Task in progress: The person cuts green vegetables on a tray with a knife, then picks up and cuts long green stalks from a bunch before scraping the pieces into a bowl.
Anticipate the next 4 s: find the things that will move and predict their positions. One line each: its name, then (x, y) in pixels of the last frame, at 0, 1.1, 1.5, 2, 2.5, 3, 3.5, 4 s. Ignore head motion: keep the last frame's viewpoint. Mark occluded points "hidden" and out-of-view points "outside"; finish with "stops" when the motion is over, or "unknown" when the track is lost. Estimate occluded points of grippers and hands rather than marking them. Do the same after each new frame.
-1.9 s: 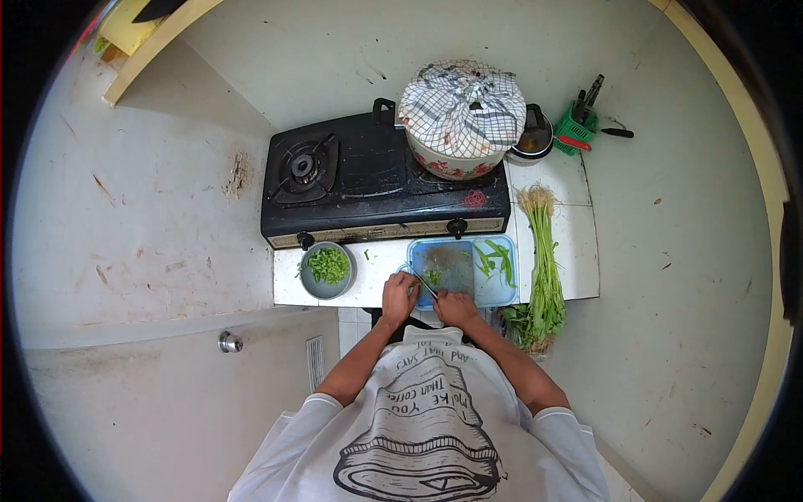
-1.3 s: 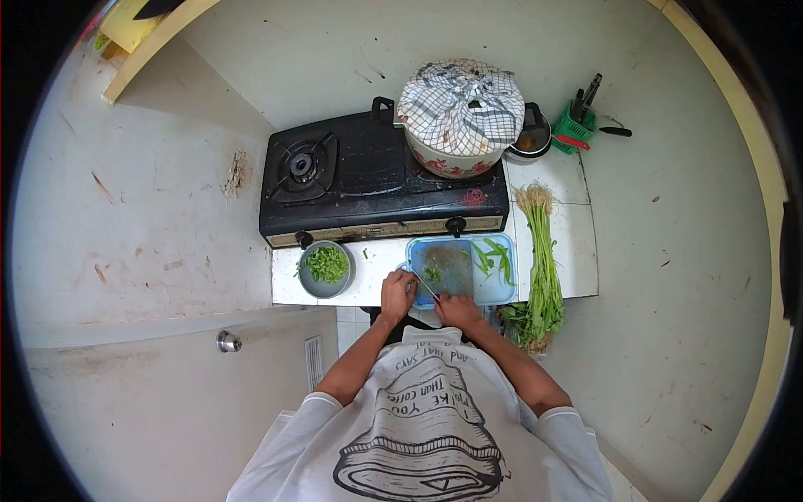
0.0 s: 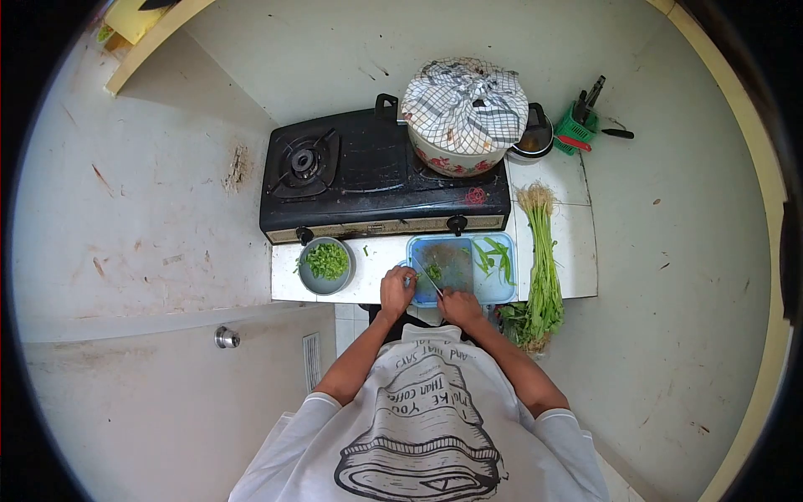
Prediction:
small bundle of green vegetable leaves: (412, 279) (410, 280) (413, 275) (414, 276) (412, 275) (431, 269) stops

